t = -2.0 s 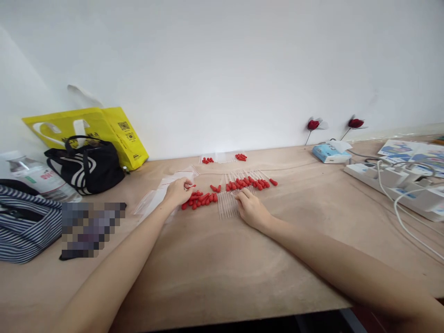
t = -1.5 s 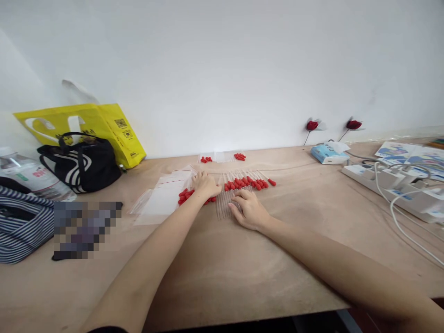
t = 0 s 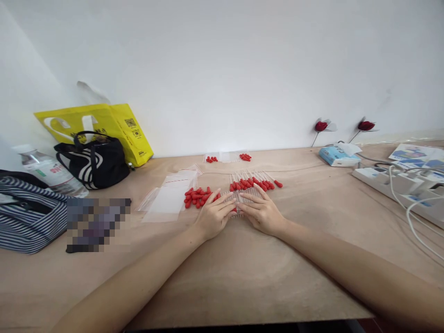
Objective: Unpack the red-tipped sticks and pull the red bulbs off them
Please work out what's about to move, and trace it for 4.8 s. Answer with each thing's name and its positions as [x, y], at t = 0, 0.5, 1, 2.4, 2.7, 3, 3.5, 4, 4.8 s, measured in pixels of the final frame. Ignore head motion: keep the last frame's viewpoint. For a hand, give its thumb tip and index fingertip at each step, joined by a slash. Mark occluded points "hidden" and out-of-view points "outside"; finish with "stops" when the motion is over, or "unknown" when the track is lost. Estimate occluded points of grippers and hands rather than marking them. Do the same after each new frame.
red rubber bulb: hidden hidden hidden hidden hidden hidden [222, 200] [232, 209] [235, 214]
clear dropper tube: hidden hidden hidden hidden hidden [223, 168] [234, 189] [242, 207] [242, 213]
left hand: [234, 212]/[238, 209] [232, 214]/[235, 215] [227, 212]/[236, 214] [232, 184]/[226, 189] unknown
right hand: [244, 211]/[235, 208] [249, 213]/[237, 214] [247, 213]/[238, 212] [244, 200]/[242, 204] [249, 198]/[248, 201] [251, 198]/[254, 205] [253, 198]/[251, 191] [247, 208]/[240, 207] [247, 214]/[237, 214]

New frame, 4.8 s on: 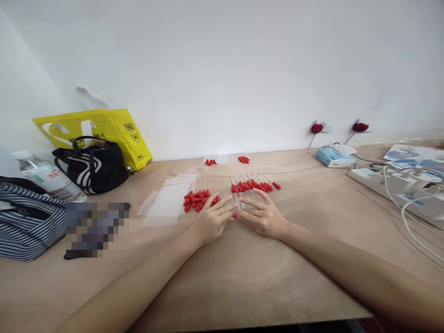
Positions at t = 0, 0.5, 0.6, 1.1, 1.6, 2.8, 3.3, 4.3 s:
red rubber bulb: [234, 216] [223, 211] [222, 207] [192, 184] hidden hidden hidden hidden
clear dropper tube: [241, 216] [250, 208] [249, 203] [249, 197] hidden hidden hidden hidden
red rubber bulb: hidden hidden hidden hidden hidden [230, 218] [235, 215] [216, 214]
clear dropper tube: hidden hidden hidden hidden hidden [240, 215] [242, 215] [248, 209]
left hand: [229, 217]/[235, 219] [222, 213]/[227, 213] [221, 208]/[224, 206] [196, 189]/[196, 188] [230, 186]/[224, 191] [230, 218]/[227, 219] [233, 217]/[238, 213] [215, 216]/[222, 210]
right hand: [247, 216]/[237, 217] [252, 209]/[244, 206] [252, 205]/[246, 199] [253, 200]/[247, 198] [245, 203]/[241, 200] [243, 214]/[235, 213] [244, 216]/[234, 214] [255, 209]/[245, 206]

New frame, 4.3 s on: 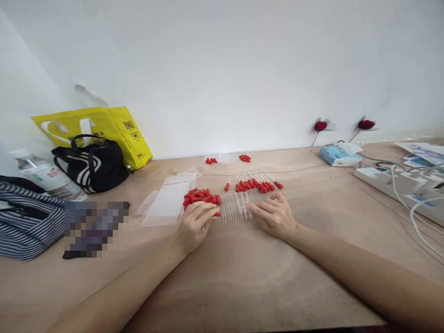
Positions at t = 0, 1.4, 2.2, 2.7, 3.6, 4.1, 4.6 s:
red rubber bulb: [227, 187] [226, 181] [231, 216] [236, 218] [197, 182] hidden hidden
clear dropper tube: [229, 178] [226, 174] [241, 214] [243, 217] [259, 191] hidden hidden
left hand: [215, 216]/[222, 210] [227, 182]/[223, 189] [234, 217]/[236, 212] [234, 218]/[240, 218] [197, 186]/[201, 179] [216, 194]/[213, 192] [251, 219]/[249, 195]
right hand: [256, 210]/[246, 206] [254, 197]/[252, 198] [247, 214]/[236, 213] [247, 216]/[237, 217] [265, 198]/[256, 192] [261, 198]/[256, 195] [253, 204]/[250, 199]

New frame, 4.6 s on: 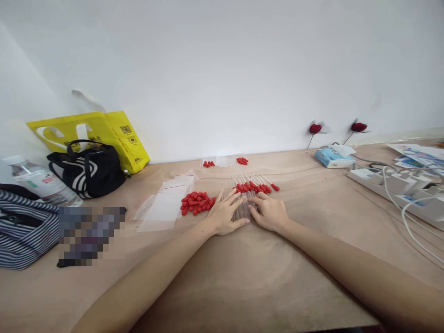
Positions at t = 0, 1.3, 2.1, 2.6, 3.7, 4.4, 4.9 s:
red rubber bulb: hidden [231, 182] [233, 221] [232, 225] [190, 195] hidden hidden
clear dropper tube: hidden [236, 171] [240, 219] [241, 224] [246, 206] [255, 201] hidden
left hand: [249, 222]/[246, 198] [230, 186]/[227, 193] [233, 225]/[236, 219] [230, 226]/[234, 228] [197, 196]/[201, 195] [220, 190]/[214, 191] unknown
right hand: [251, 207]/[248, 202] [261, 198]/[258, 195] [245, 222]/[235, 221] [246, 225]/[236, 224] [254, 209]/[249, 205] [256, 200]/[254, 202] [248, 209]/[248, 203]

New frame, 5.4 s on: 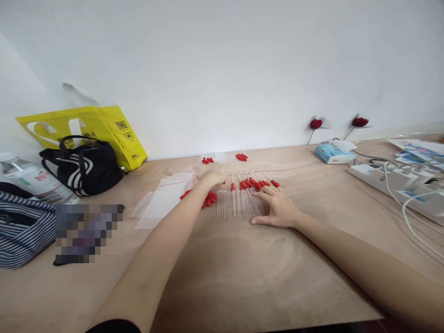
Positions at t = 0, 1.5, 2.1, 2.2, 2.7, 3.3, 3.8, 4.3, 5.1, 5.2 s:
red rubber bulb: hidden [231, 212] [217, 212] [217, 205] [178, 192] hidden hidden hidden hidden hidden
clear dropper tube: hidden [238, 212] [251, 209] [252, 202] [254, 196] hidden hidden hidden hidden hidden
red rubber bulb: [232, 186] [232, 186] [232, 186] [232, 186] [232, 186] [232, 186] [232, 186] [228, 194] [219, 209] [222, 211]
clear dropper tube: [232, 178] [232, 178] [232, 178] [232, 178] [232, 178] [232, 178] [232, 178] [233, 187] [234, 205] [234, 210]
right hand: [253, 222]/[251, 196] [240, 215]/[231, 211] [251, 209]/[244, 208] [255, 202]/[249, 197] [255, 196]/[252, 197] [243, 208]/[243, 195] [250, 236]/[241, 205] [246, 217]/[244, 200] [242, 211]/[238, 195] [239, 215]/[233, 204]

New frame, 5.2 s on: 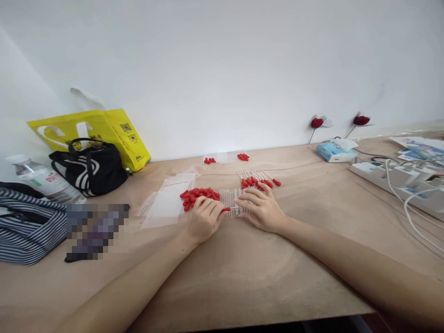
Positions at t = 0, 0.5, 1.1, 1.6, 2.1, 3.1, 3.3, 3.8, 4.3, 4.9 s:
red rubber bulb: [225, 209] [233, 214] [234, 218] [225, 210] [182, 190] hidden hidden hidden hidden hidden
clear dropper tube: [237, 208] [240, 213] [241, 216] [245, 204] [260, 185] [260, 192] hidden hidden hidden hidden
clear dropper with red bulb: hidden hidden hidden hidden hidden hidden hidden [242, 183] [232, 204] [233, 216]
left hand: [226, 211]/[224, 211] [231, 216]/[237, 210] [229, 217]/[235, 219] [220, 209]/[224, 206] [183, 192]/[181, 189] unknown
right hand: [242, 213]/[236, 203] [243, 214]/[234, 212] [246, 217]/[239, 217] [253, 206]/[247, 202] [265, 191]/[261, 187] [264, 191]/[259, 192] [264, 190]/[260, 191] [264, 190]/[260, 192] [246, 209]/[241, 195] [241, 214]/[232, 212]

